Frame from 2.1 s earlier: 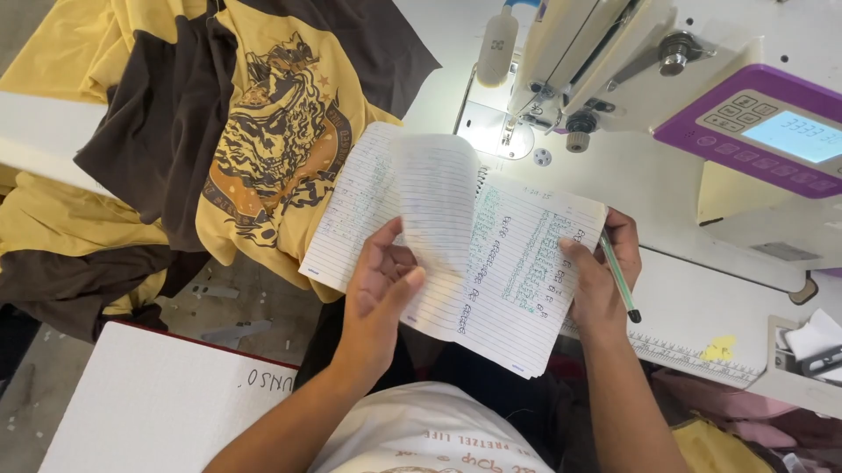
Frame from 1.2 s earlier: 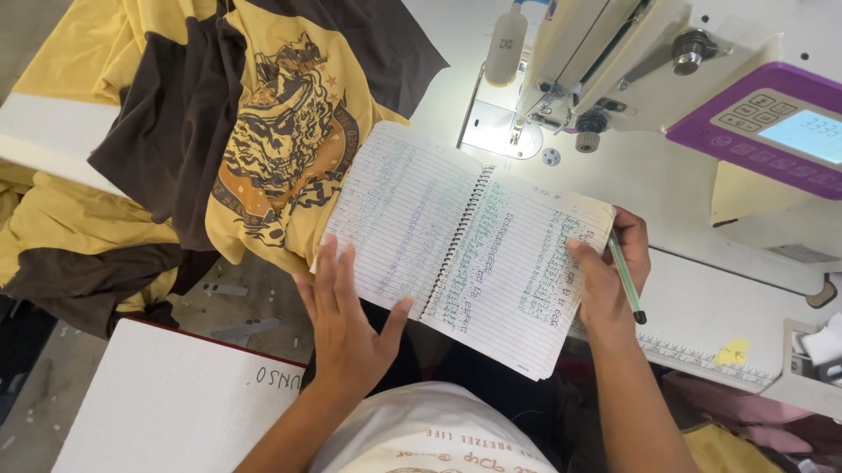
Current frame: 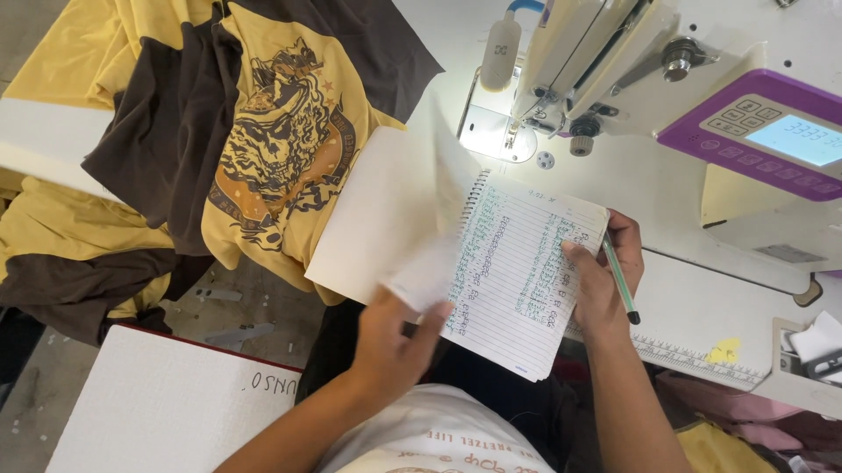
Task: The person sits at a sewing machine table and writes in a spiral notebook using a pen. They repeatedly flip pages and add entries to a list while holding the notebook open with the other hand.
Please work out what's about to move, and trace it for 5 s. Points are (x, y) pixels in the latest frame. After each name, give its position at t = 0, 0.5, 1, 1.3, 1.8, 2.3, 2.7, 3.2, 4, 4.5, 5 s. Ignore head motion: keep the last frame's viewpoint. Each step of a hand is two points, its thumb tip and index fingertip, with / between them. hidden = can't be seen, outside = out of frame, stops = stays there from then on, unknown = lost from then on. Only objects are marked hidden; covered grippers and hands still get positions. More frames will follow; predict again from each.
spiral notebook: (455, 247) (454, 247) (457, 242) (459, 235) (461, 226) (476, 225) (480, 236) (477, 238) (459, 234) (455, 236) (455, 246)
green pen with black cap: (618, 276) (624, 276) (628, 271) (644, 274) (642, 263) (646, 250) (633, 295) (654, 290) (617, 274) (614, 280) (609, 304)
left hand: (446, 305)/(453, 296) (490, 353)/(498, 349) (496, 343)/(501, 343) (449, 299)/(446, 306) (500, 345)/(505, 330) (472, 320)/(472, 298) (480, 318)/(483, 306) (489, 332)/(480, 306) (462, 315)/(458, 314) (461, 315)/(456, 316) (446, 305)/(465, 280)
right hand: (565, 244)/(597, 220) (574, 241)/(597, 219) (587, 231)/(598, 216) (616, 219)/(607, 209) (618, 210)/(602, 195) (578, 220)/(601, 198) (568, 267)/(602, 235) (575, 263)/(603, 222) (566, 252)/(587, 217) (565, 253)/(586, 221) (587, 287)/(574, 233)

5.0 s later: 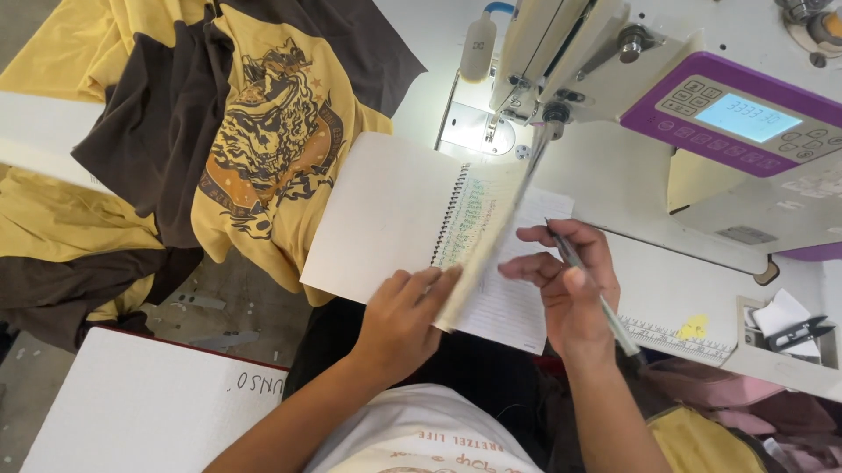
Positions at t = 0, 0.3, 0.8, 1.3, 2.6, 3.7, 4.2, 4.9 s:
spiral notebook: (446, 240) (441, 247) (443, 227) (439, 233) (439, 218) (427, 244) (421, 235) (428, 238)
green pen with black cap: (592, 289) (539, 282) (548, 293) (537, 294) (588, 268) (527, 276) (531, 264) (576, 281)
left hand: (438, 299)/(456, 274) (417, 290)/(401, 247) (443, 270)/(407, 237) (447, 283)/(433, 250) (446, 302)/(448, 299) (402, 310)/(403, 295) (447, 309)/(458, 299) (437, 315)/(450, 309)
right hand: (572, 271)/(557, 225) (506, 263)/(524, 229) (500, 265)/(498, 255) (482, 271)/(487, 268) (533, 239)/(545, 216) (505, 260)/(516, 231) (526, 245)/(516, 224) (535, 251)/(545, 226)

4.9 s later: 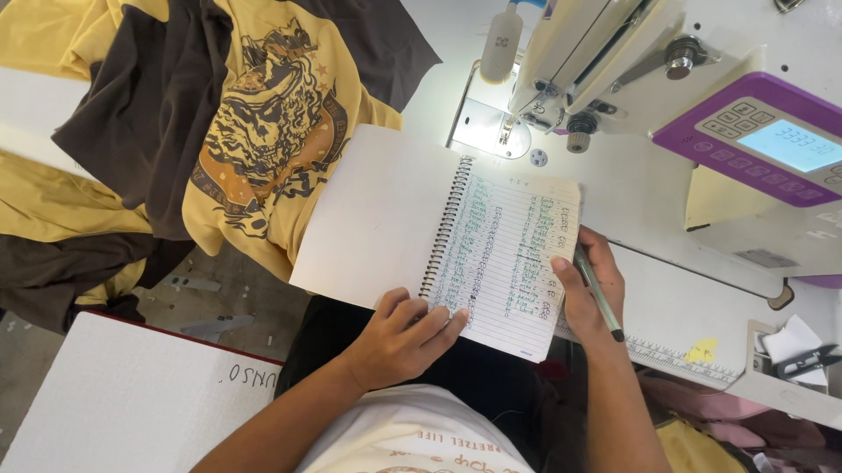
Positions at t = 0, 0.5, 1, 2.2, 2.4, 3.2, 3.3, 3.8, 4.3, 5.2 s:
spiral notebook: (443, 238) (445, 238) (442, 236) (441, 224) (443, 225) (461, 233) (462, 234) (463, 232) (461, 234) (463, 244)
green pen with black cap: (597, 292) (601, 290) (608, 284) (563, 259) (562, 272) (619, 297) (622, 299) (631, 292) (630, 297) (551, 297)
left hand: (449, 320)/(463, 315) (449, 315)/(460, 313) (447, 313)/(455, 313) (425, 295)/(414, 290) (474, 311)/(450, 266) (462, 326)/(464, 321) (464, 326)/(466, 321) (469, 325)/(468, 320) (469, 326)/(467, 322) (433, 299)/(402, 332)
right hand: (556, 259)/(567, 231) (563, 256)/(569, 229) (584, 249)/(577, 227) (531, 235)/(553, 202) (537, 241)/(555, 215) (563, 274)/(596, 237) (568, 275)/(601, 236) (577, 268)/(615, 226) (576, 272)/(612, 229) (521, 277)/(542, 241)

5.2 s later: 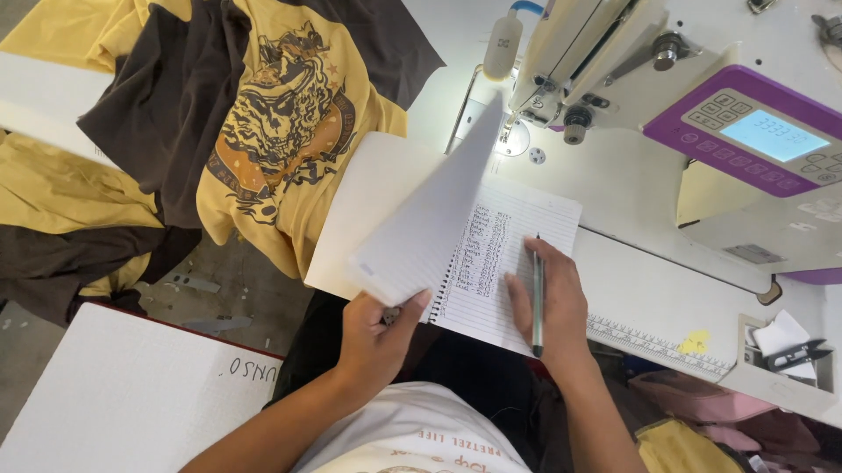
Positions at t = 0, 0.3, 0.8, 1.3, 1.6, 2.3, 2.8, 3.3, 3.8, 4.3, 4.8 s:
spiral notebook: (454, 244) (456, 209) (456, 207) (459, 216) (462, 219) (461, 219) (463, 219) (463, 219) (463, 219) (440, 228) (440, 232)
green pen with black cap: (538, 297) (536, 250) (551, 289) (533, 302) (527, 308) (533, 307) (536, 308) (550, 313) (575, 301) (592, 296) (602, 293)
left hand: (424, 295)/(393, 327) (409, 248)/(411, 238) (432, 269)/(419, 262) (451, 285)/(424, 274) (449, 293)/(429, 274) (450, 291)/(434, 259) (449, 292)/(430, 276) (449, 294)/(429, 273) (450, 298)/(429, 282) (426, 295)/(425, 295) (457, 327)/(455, 321)
right hand: (509, 278)/(530, 244) (514, 235)/(529, 202) (501, 263)/(504, 256) (484, 284)/(484, 276) (483, 283)/(481, 283) (486, 283)/(486, 284) (492, 284)/(490, 287) (501, 284)/(501, 289) (518, 280)/(525, 277) (577, 253)/(543, 252) (531, 260)/(542, 244)

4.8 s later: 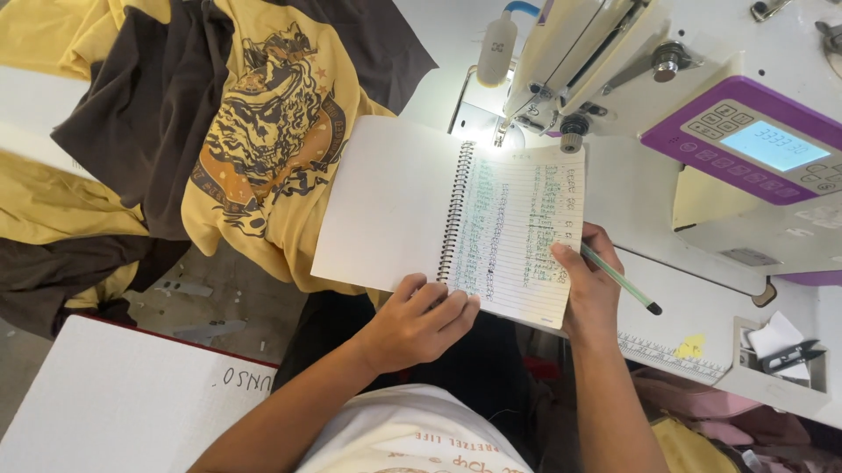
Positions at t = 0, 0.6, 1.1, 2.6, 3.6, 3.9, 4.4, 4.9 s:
green pen with black cap: (616, 276) (618, 277) (610, 286) (601, 265) (620, 265) stops
left hand: (472, 313)/(471, 307) (475, 304)/(475, 297) (479, 316)/(473, 318) (381, 271)/(378, 292) (459, 285)/(458, 282) (366, 249)/(351, 240) (516, 360)/(519, 360) (511, 314)/(496, 335)
right hand: (545, 245)/(555, 229) (555, 242)/(557, 229) (559, 249)/(547, 238) (547, 240)/(567, 214) (586, 228)/(577, 216) (555, 240)/(568, 220) (555, 242)/(569, 220) (579, 233)/(570, 220)

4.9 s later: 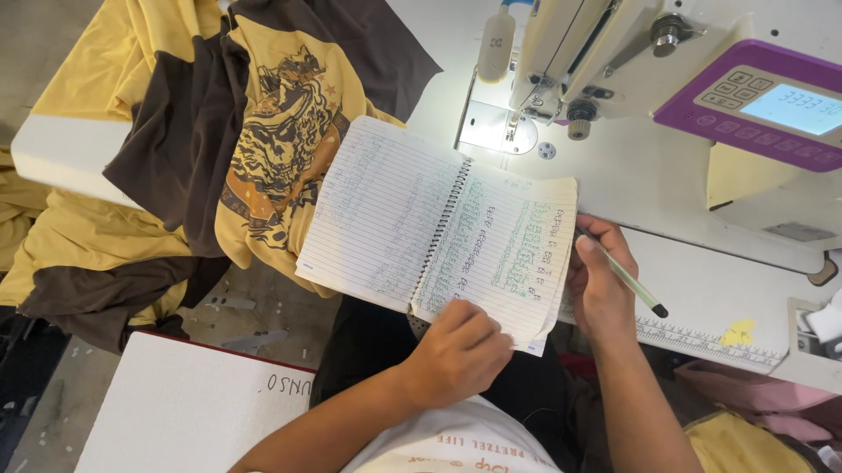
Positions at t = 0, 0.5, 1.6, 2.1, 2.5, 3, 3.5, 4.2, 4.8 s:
left hand: (509, 330)/(495, 351) (387, 279)/(375, 279) (471, 302)/(470, 301) (341, 252)/(289, 236) (510, 338)/(505, 341) (466, 307)/(461, 305) (476, 302)/(478, 302) (459, 310)/(402, 239) (508, 331)/(509, 333)
right hand: (581, 240)/(573, 225) (563, 247)/(572, 224) (587, 237)/(574, 224) (562, 244)/(568, 222) (564, 241)/(566, 221) (581, 242)/(569, 224) (568, 243)/(568, 222) (560, 246)/(565, 219) (563, 238)/(564, 220)

